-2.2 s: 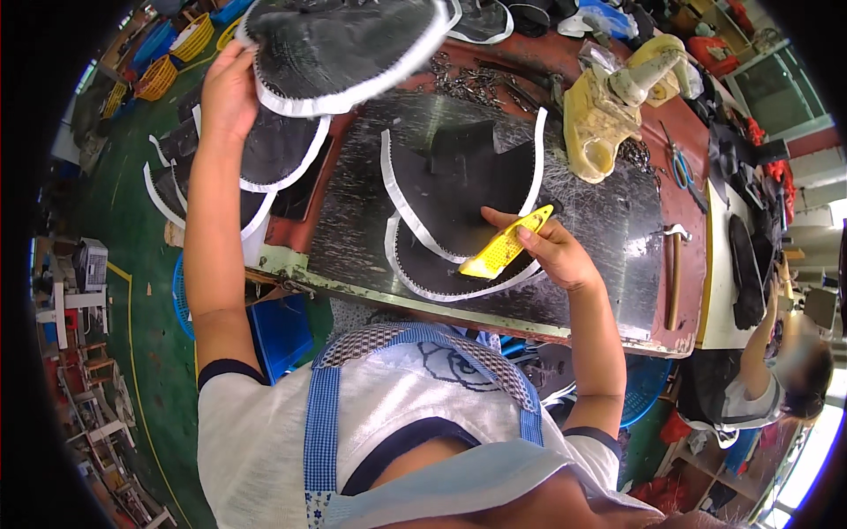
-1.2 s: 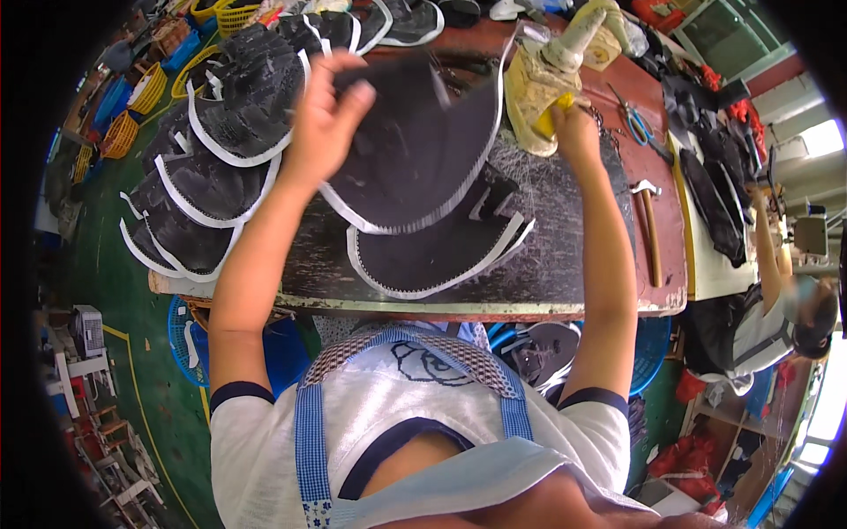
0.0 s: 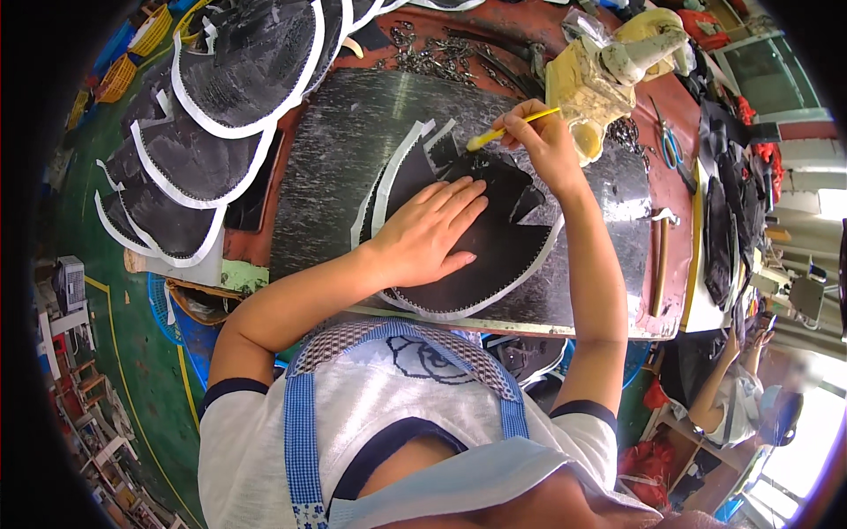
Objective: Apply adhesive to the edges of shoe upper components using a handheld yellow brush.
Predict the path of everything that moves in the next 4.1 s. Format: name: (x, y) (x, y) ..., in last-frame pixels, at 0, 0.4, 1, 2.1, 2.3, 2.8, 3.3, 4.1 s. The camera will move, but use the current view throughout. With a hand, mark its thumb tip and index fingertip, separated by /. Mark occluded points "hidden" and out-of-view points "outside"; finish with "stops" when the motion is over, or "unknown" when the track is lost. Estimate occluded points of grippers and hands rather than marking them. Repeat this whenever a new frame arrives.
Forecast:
yellow glue brush: (512, 127) (559, 149) (577, 148) (514, 220) (488, 192) (452, 285) (515, 240) (594, 127)
black shoe upper with white trim: (470, 235) (470, 237) (477, 240) (460, 219) (451, 219) (457, 212) (466, 213) (238, 89)
left hand: (470, 255)/(484, 199) (465, 247)/(478, 199) (426, 233)/(429, 180) (420, 248)/(402, 159) (387, 214)/(369, 166) (376, 197)/(377, 199) (386, 187)/(382, 179) (430, 222)/(457, 169)
right hand: (509, 119)/(510, 124) (561, 136)/(549, 148) (575, 148)/(580, 153) (508, 230)/(506, 219) (483, 190)/(481, 180) (455, 279)/(445, 268) (515, 271)/(506, 259) (595, 121)/(601, 132)

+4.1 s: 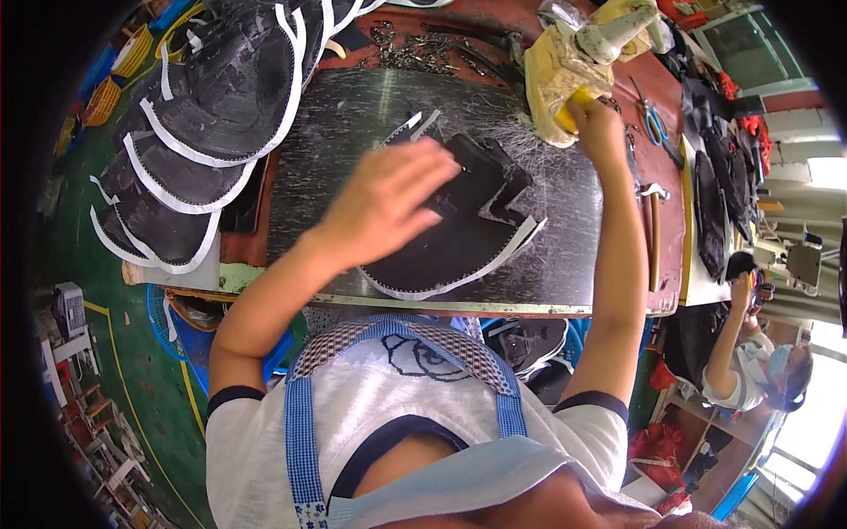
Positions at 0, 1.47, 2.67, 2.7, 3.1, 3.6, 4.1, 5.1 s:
yellow glue brush: (574, 108) (514, 183) (454, 218) (442, 205) (443, 247) (505, 229) (607, 121) (534, 151)
black shoe upper with white trim: (457, 222) (449, 218) (445, 201) (446, 199) (449, 200) (456, 202) (218, 117) (222, 119)
left hand: (421, 209)/(443, 155) (398, 215)/(406, 159) (379, 191)/(380, 156) (381, 192)/(384, 165) (383, 194)/(389, 187) (386, 178)/(385, 164) (169, 167)/(151, 159) (455, 226)/(473, 185)
right hand: (575, 102)/(582, 113) (496, 181)/(516, 186) (449, 221)/(446, 226) (445, 204)/(442, 208) (444, 237)/(443, 238) (510, 227)/(511, 225) (605, 113)/(602, 126) (534, 138)/(532, 151)

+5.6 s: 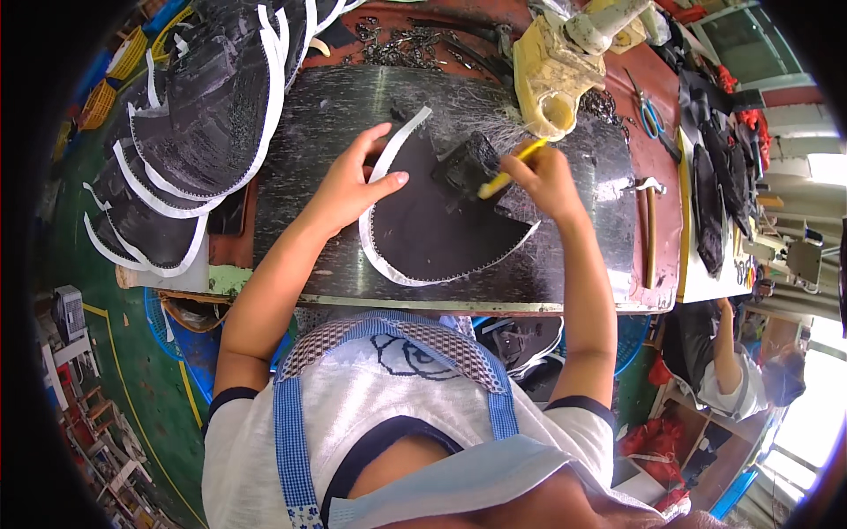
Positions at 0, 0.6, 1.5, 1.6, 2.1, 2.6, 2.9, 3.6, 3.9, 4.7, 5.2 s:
yellow glue brush: (511, 169) (566, 103) (449, 204) (417, 163) (451, 180) (495, 215) (471, 215) (582, 112) stops
black shoe upper with white trim: (443, 212) (425, 185) (423, 176) (425, 181) (431, 176) (425, 175) (422, 170) hidden hidden hidden hidden
bunch of black shoe uppers: hidden hidden hidden hidden hidden hidden hidden (490, 391) (490, 391) (476, 395) (582, 387)
left hand: (405, 177)/(391, 125) (390, 208)/(372, 142) (362, 189)/(342, 143) (350, 182)/(344, 160) (356, 184)/(352, 180) (360, 184)/(364, 168) (352, 182)/(354, 153) (404, 86)/(403, 53) (466, 199)/(484, 163) (456, 189)/(474, 163) (525, 331)/(563, 266)
right hand: (505, 154)/(513, 161) (564, 91)/(577, 108) (442, 206)/(442, 209) (419, 167)/(419, 166) (453, 188)/(438, 176) (499, 209)/(489, 201) (488, 201)/(481, 206) (648, 354)/(635, 353) (485, 386)/(492, 386) (458, 382)/(458, 369) (572, 409)/(588, 380)

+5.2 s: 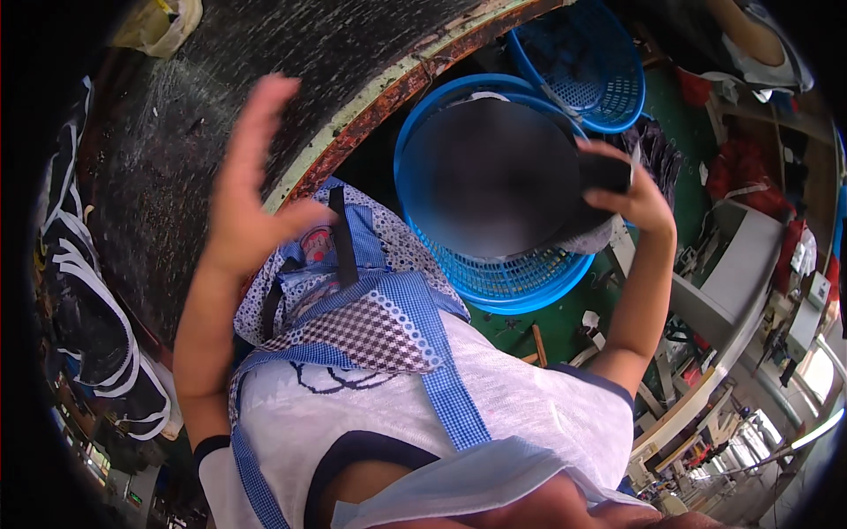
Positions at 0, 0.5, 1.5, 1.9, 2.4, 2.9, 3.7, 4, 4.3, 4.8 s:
yellow glue brush: (164, 5) (164, 5) (164, 5) (164, 5) (164, 5) (164, 5) (164, 5) outside outside (118, 118)
bunch of black shoe uppers: (510, 179) (143, 214) (130, 252) (131, 251) (134, 248) (150, 253) hidden hidden hidden hidden
bunch of black shoe uppers: (568, 195) (567, 198) (553, 207) (556, 201) (538, 191) (620, 179) (180, 206) hidden hidden hidden
left hand: (317, 196)/(273, 84) (87, 278)/(76, 256) (111, 270)/(103, 258) (111, 270)/(102, 258) (112, 267)/(102, 256) (100, 265)/(65, 228) (164, 279)/(110, 236) (197, 250)/(161, 194) (207, 238)/(159, 178) (207, 237)/(163, 174)
right hand: (582, 203)/(569, 146) (579, 155)/(581, 159) (544, 223)/(516, 231) (554, 210)/(546, 209) (533, 206)/(524, 206) (637, 206)/(636, 192) (141, 176)/(127, 171) unknown

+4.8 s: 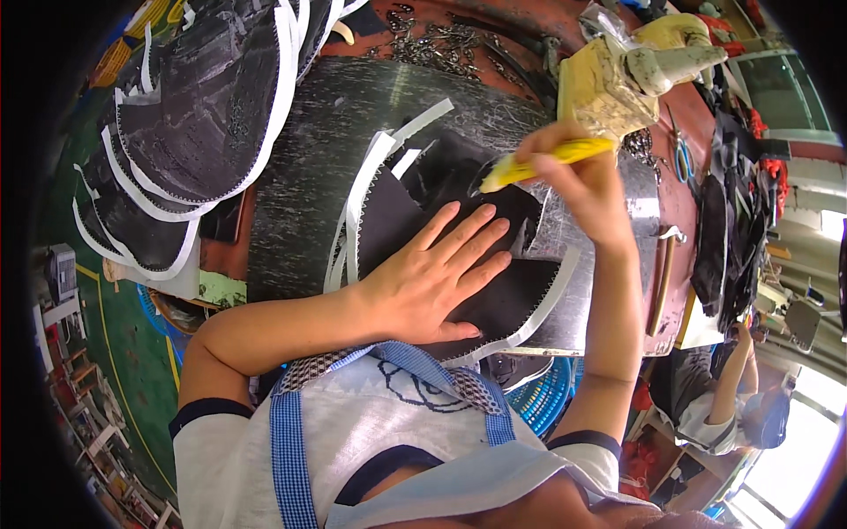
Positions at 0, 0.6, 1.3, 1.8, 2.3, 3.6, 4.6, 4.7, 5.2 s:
yellow glue brush: (545, 161) (573, 191) (528, 210) (618, 154) (536, 345) (390, 318) (478, 357) (509, 331) (454, 347)
black shoe upper with white trim: (457, 245) (457, 245) (457, 245) (465, 270) (464, 261) (464, 237) (484, 238) (481, 233) (485, 224)
left hand: (477, 331)/(504, 254) (478, 333)/(503, 259) (450, 336)/(470, 281) (391, 306)/(365, 199) (402, 311)/(403, 227) (368, 257)/(378, 239) (383, 221)/(378, 191) (386, 214)/(383, 185) (389, 199)/(393, 161)
right hand: (549, 151)/(544, 143) (570, 172)/(569, 178) (515, 192)/(522, 188) (622, 131)/(619, 152) (563, 300)/(558, 300) (444, 228)/(433, 214) (498, 301)/(491, 291) (511, 277)/(504, 260) (490, 286)/(484, 272)

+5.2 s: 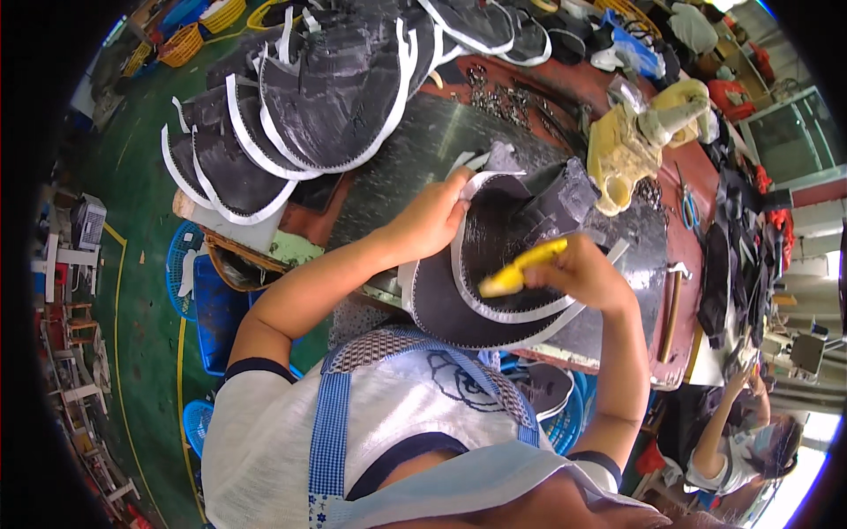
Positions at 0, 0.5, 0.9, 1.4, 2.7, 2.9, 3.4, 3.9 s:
yellow glue brush: (523, 267) (649, 209) (627, 203) (570, 197) (572, 208) (581, 233) (648, 195) (544, 276)
black shoe upper with white trim: (527, 238) (443, 21) hidden hidden hidden hidden hidden hidden
left hand: (464, 198)/(472, 170) (420, 19)/outside (493, 295)/(522, 250) (495, 295)/(520, 247) (456, 274)/(466, 202) (450, 281)/(457, 208) (458, 266)/(460, 176) (451, 268)/(446, 176)
right hand: (536, 266)/(531, 257) (653, 207)/(647, 216) (635, 194)/(622, 198) (560, 199)/(561, 198) (571, 203)/(565, 194) (586, 225)/(579, 220) (652, 185)/(640, 191) (548, 268)/(544, 272)

